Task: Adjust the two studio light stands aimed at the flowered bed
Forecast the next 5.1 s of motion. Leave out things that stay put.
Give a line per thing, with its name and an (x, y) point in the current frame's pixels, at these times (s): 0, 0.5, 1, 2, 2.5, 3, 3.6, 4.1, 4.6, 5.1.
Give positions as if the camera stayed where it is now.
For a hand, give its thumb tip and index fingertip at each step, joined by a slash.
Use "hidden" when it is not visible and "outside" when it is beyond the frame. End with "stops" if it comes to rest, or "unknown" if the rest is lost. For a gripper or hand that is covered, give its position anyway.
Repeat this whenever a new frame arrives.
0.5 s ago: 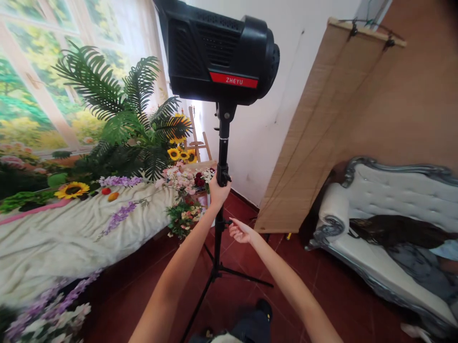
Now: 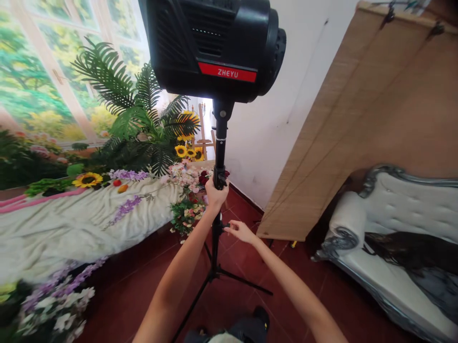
black ZHEYU studio light on tripod stand: (220, 175) (219, 183) (218, 211) (217, 211) (217, 211) (218, 211) (218, 212) stops
left hand: (227, 181)/(224, 183) (228, 188)/(223, 191) (225, 210)/(221, 213) (225, 214)/(221, 214) (225, 214)/(221, 214) (224, 213)/(221, 213) (224, 213)/(221, 211) (223, 213)/(220, 212) (225, 216)/(221, 215) (204, 304)/(206, 303)

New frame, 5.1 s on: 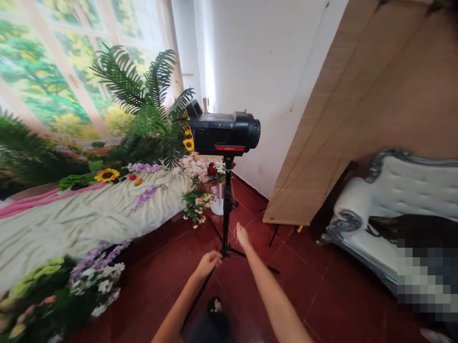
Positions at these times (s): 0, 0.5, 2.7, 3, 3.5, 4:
right hand: (236, 222)/(235, 235) outside unknown

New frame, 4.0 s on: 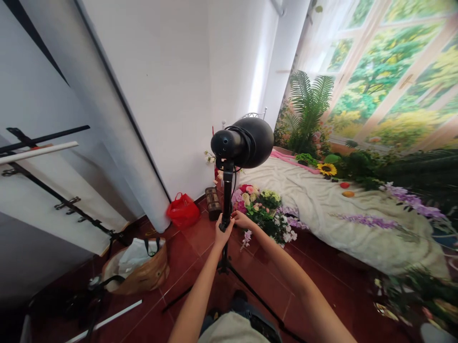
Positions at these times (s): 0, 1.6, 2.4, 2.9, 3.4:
black dome reflector lamp on tripod stand: (226, 212) (226, 206) (227, 180) stops
right hand: (231, 220)/(231, 218) (218, 212)/(221, 210) (218, 191)/(220, 181) (233, 216)/(232, 220) (236, 221)/(234, 219)

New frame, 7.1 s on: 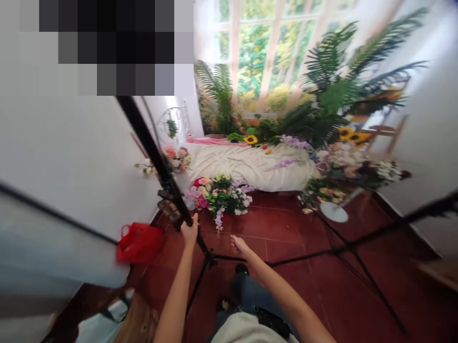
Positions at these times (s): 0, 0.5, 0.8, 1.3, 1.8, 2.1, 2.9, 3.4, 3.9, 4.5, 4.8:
black ZHEYU studio light on tripod stand: (404, 221) (404, 221) (404, 221) (404, 221) (404, 221) outside outside outside outside outside outside
black dome reflector lamp on tripod stand: (169, 183) (167, 187) (245, 250) hidden hidden hidden hidden hidden hidden hidden hidden
left hand: (197, 216)/(196, 222) (204, 225)/(193, 221) unknown
right hand: (230, 232)/(231, 241) (331, 315)/(332, 326) outside outside outside outside outside outside outside outside outside

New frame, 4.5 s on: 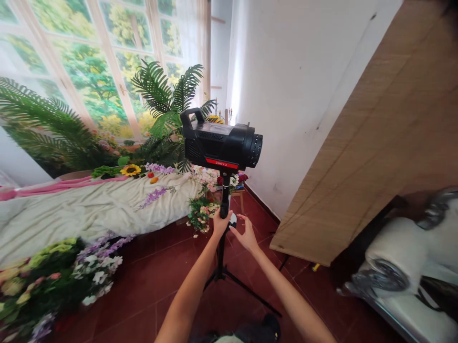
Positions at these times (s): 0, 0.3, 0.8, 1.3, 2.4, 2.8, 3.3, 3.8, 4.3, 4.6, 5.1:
black ZHEYU studio light on tripod stand: (225, 207) (224, 207) (225, 199) (227, 176) stops
right hand: (232, 229)/(238, 216) (215, 213)/(221, 206) (218, 198)/(222, 197) (218, 174)/(222, 173) (238, 225)/(235, 227) (234, 220)/(233, 230) (239, 223)/(236, 234) (235, 222)/(233, 231) (237, 224)/(236, 225) (233, 231)/(234, 220) (236, 228)/(236, 221)

